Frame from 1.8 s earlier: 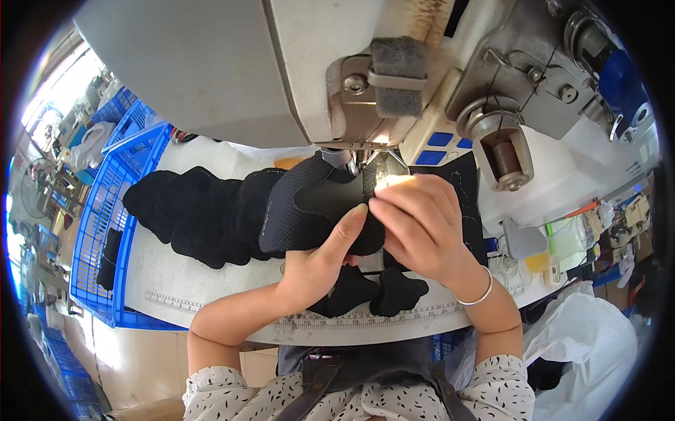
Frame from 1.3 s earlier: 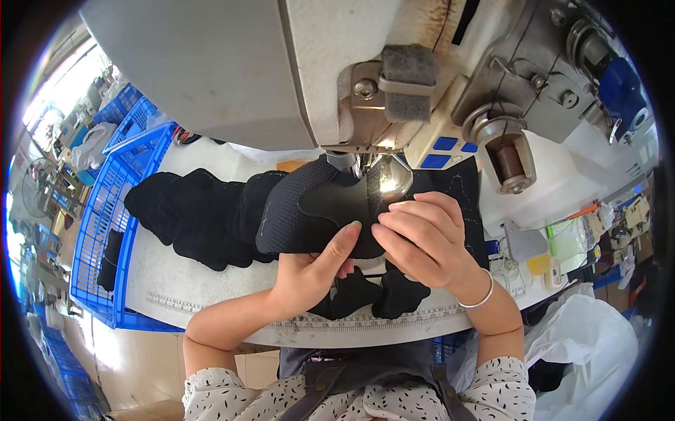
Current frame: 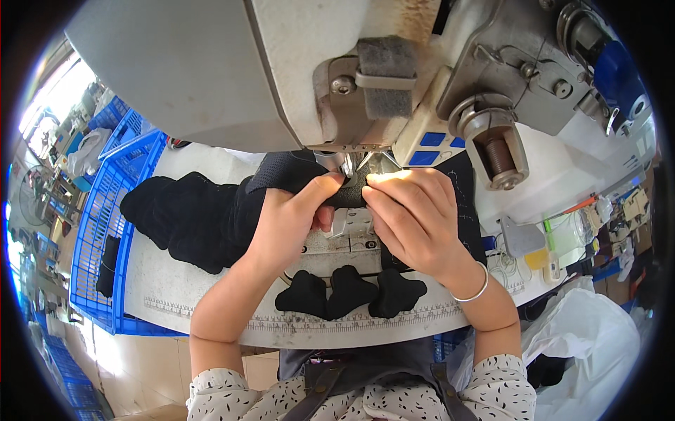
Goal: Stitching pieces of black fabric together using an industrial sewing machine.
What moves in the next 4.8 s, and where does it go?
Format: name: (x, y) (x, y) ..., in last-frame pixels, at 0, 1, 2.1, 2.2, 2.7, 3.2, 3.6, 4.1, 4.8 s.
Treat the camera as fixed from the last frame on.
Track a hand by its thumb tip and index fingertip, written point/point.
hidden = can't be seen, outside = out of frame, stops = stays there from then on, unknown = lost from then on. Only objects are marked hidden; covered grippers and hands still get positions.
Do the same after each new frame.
black mesh shoe tongue with patch: (301, 177) (294, 181) (307, 220) (307, 221) (320, 220) (340, 217) (351, 218) (360, 218) (356, 215)
left hand: (330, 177)/(335, 199) (331, 175)/(347, 187) (302, 206)/(310, 178) (300, 205)/(308, 177) (314, 211)/(323, 192) (336, 220)/(340, 202) (353, 222)/(354, 204) (355, 214)/(363, 209) (345, 196)/(351, 206)
right hand: (381, 205)/(376, 192) (386, 205)/(378, 184) (386, 210)/(372, 191) (385, 209)/(372, 191) (389, 210)/(377, 189) (404, 209)/(384, 188) (399, 217)/(385, 189) (410, 205)/(391, 197) (402, 206)/(388, 195)

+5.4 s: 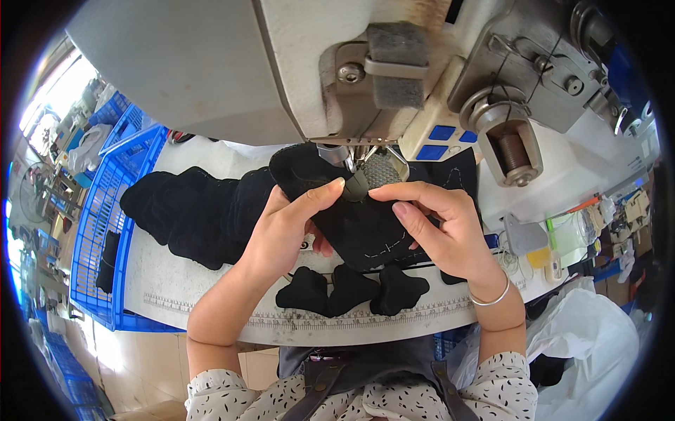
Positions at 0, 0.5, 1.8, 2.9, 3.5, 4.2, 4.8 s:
black mesh shoe tongue with patch: (350, 208) (349, 209) (346, 196) (342, 190) (339, 193) (334, 189) (332, 194)
left hand: (335, 180)/(343, 192) (350, 187)/(350, 206) (333, 170)/(340, 169) (339, 175)/(341, 181) (303, 179)/(316, 176) (297, 168)/(315, 166) (297, 180)/(312, 178)
right hand: (397, 208)/(377, 196) (400, 208)/(378, 195) (392, 203)/(374, 191) (392, 213)/(389, 190) (394, 206)/(385, 185) (386, 217)/(378, 189) (396, 208)/(384, 178)

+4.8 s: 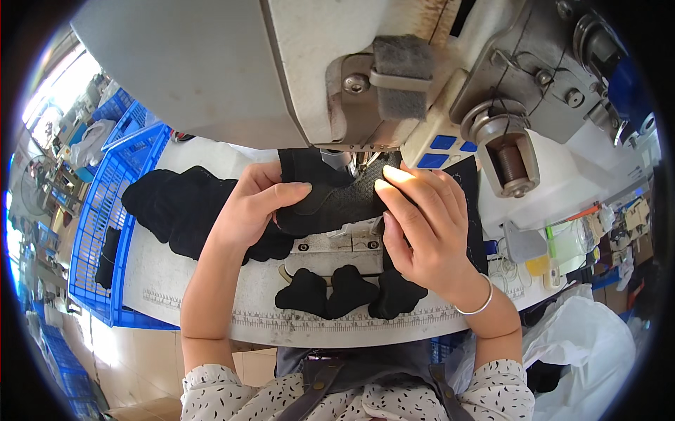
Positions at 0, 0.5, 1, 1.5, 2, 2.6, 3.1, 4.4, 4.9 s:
black mesh shoe tongue with patch: (335, 198) (333, 197) (336, 200) (339, 203) (340, 202) (339, 194) (260, 191) (257, 201) (261, 201)
black mesh shoe tongue with chalk marks: (470, 200) (470, 200) (470, 200) (470, 200) (470, 200) (470, 200) (470, 200) (470, 200) (408, 238)
left hand: (300, 183)/(316, 181) (316, 207)/(316, 220) (332, 214)/(333, 220) (350, 220)/(353, 226) (356, 219)/(360, 225) (351, 203)/(353, 228) (243, 179)/(241, 180) (284, 239)/(283, 213) (315, 300)/(318, 266)
right hand: (398, 213)/(387, 184) (403, 210)/(394, 180) (405, 215)/(390, 189) (408, 218)/(393, 188) (411, 217)/(394, 183) (409, 212)/(393, 178) (431, 202)/(422, 172) (421, 224)/(441, 191) (423, 227)/(435, 202)

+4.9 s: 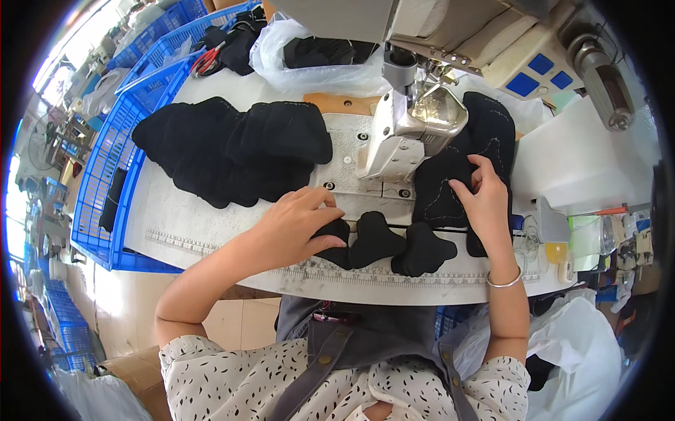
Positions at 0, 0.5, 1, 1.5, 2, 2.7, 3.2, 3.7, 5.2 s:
black mesh shoe tongue with chalk marks: (454, 187) (462, 174) (569, 59) hidden (350, 67) (372, 59) (388, 71) (319, 22) (512, 29)
small black fabric patch: (331, 238) (365, 235) (382, 235) (386, 214) (389, 220) (395, 223) (394, 225) (378, 202) (398, 128)
left hand: (335, 247)/(343, 209) (371, 245)/(374, 213) (401, 238)/(388, 218) (393, 187)/(330, 79) (385, 202)/(398, 198) (385, 205)/(390, 200) (382, 203)/(385, 212) (353, 164)/(371, 165) (397, 89)/(396, 93)
right hand: (456, 185)/(471, 162) (494, 182)/(507, 179) (433, 207)/(460, 169) (429, 217)/(443, 209) (438, 219)/(455, 223) (438, 225)/(454, 229) (436, 227)/(449, 231) (430, 214)/(444, 211) (441, 149)/(442, 167)

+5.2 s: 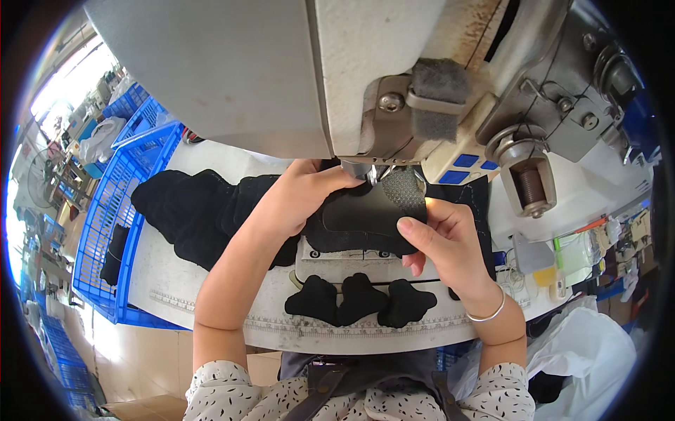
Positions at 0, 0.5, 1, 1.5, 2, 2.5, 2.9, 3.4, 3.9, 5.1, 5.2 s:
black mesh shoe tongue with chalk marks: (374, 208) (376, 209) (368, 203) (368, 202) (370, 206) (371, 202) (370, 201) (359, 196) (356, 194) (336, 189) (335, 189)
small black fabric patch: (361, 210) (361, 213) (358, 205) (361, 206) (362, 206) (365, 202) (358, 200) (352, 184) (349, 182) (336, 179) (336, 179)
left hand: (360, 170)/(362, 170) (356, 173)/(356, 162) (356, 170)/(363, 161) (357, 209)/(346, 196) (350, 206)/(352, 200) (348, 194)/(349, 183) (337, 183)/(337, 180) (347, 160)/(341, 163) (344, 158)/(339, 162) (332, 189)/(335, 194) (333, 189)/(336, 194)
right hand: (401, 221)/(406, 234) (395, 227)/(393, 231) (396, 220)/(397, 235) (399, 217)/(401, 236) (415, 237)/(400, 217) (411, 230)/(402, 210) (399, 234)/(390, 212) (392, 222)/(390, 198) (394, 220)/(391, 197) (405, 219)/(399, 198) (404, 219)/(399, 198)

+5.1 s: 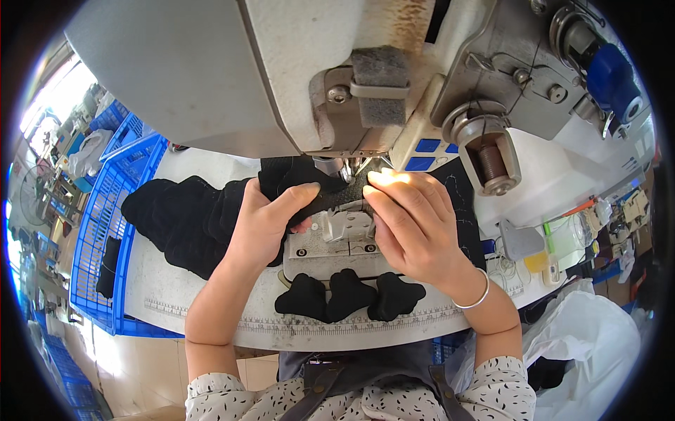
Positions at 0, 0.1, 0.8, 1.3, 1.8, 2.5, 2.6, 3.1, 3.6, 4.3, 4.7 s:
black mesh shoe tongue with chalk marks: (314, 187) (314, 187) (297, 201) (311, 214) (312, 214) (312, 211) (315, 209) (307, 193) (296, 181) (287, 198) (300, 193)
small black fabric patch: (314, 177) (314, 177) (313, 193) (325, 206) (326, 207) (328, 205) (328, 201) (321, 188) (308, 171) stops
left hand: (311, 188)/(314, 192) (312, 187)/(316, 192) (326, 208)/(327, 189) (348, 220)/(352, 204) (334, 226)/(345, 223) (347, 224)/(353, 235) (347, 218)/(352, 230) (333, 195)/(334, 210) (326, 177)/(330, 200) (335, 182)/(345, 198) (264, 130)/(284, 132)
right hand: (385, 212)/(377, 192) (385, 212)/(377, 192) (386, 213)/(376, 192) (382, 220)/(376, 199) (376, 249)/(373, 246) (383, 241)/(379, 239) (383, 237)/(378, 232) (377, 221)/(372, 211) (380, 205)/(373, 190) (388, 208)/(378, 188) (387, 205)/(376, 184)

